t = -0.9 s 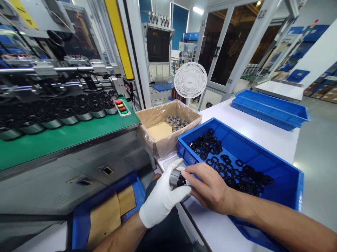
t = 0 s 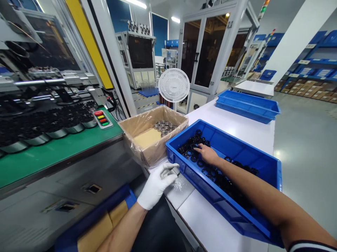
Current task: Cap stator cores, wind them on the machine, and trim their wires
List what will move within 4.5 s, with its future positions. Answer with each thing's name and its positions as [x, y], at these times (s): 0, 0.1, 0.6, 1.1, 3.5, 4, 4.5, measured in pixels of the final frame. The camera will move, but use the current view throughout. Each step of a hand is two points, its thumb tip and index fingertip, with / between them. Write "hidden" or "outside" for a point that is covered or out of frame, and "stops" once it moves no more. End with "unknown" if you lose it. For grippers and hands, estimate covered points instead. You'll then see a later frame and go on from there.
steel stator core: [168, 172] [171, 168] [160, 179] [167, 179] [8, 153] [15, 154] [15, 154]
black plastic end cap: [173, 175] [173, 174] [155, 181] hidden hidden hidden hidden
black plastic end cap: hidden hidden [197, 148] [184, 172] [1, 148] [8, 150] [8, 150]
left hand: [177, 174]/[177, 166] [171, 172]/[173, 164] [170, 182]/[163, 170] [182, 188]/[174, 164] [21, 159]/[3, 148] [43, 180]/[37, 176] unknown
right hand: [196, 155]/[195, 150] [197, 156]/[196, 151] [194, 155]/[195, 150] [180, 175]/[190, 175] unknown

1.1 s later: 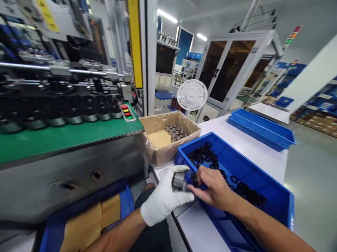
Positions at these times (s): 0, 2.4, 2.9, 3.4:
steel stator core: [179, 182] [51, 126] [55, 128] [55, 128]
black plastic end cap: [195, 180] [48, 121] [52, 123] [52, 123]
left hand: [194, 195]/[186, 170] [58, 134]/[49, 121] [72, 156]/[68, 151] outside

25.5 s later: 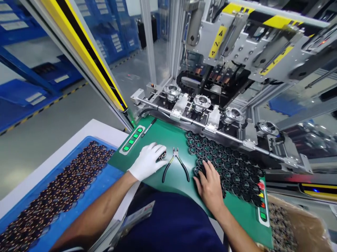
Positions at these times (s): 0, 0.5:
steel stator core: [200, 172] [185, 102]
black plastic end cap: [200, 169] [185, 99]
copper-wound stator: [162, 155] [156, 163]
left hand: [167, 162]/[166, 150] [147, 160]/[141, 148]
right hand: [196, 178]/[196, 174] [182, 105]/[183, 108]

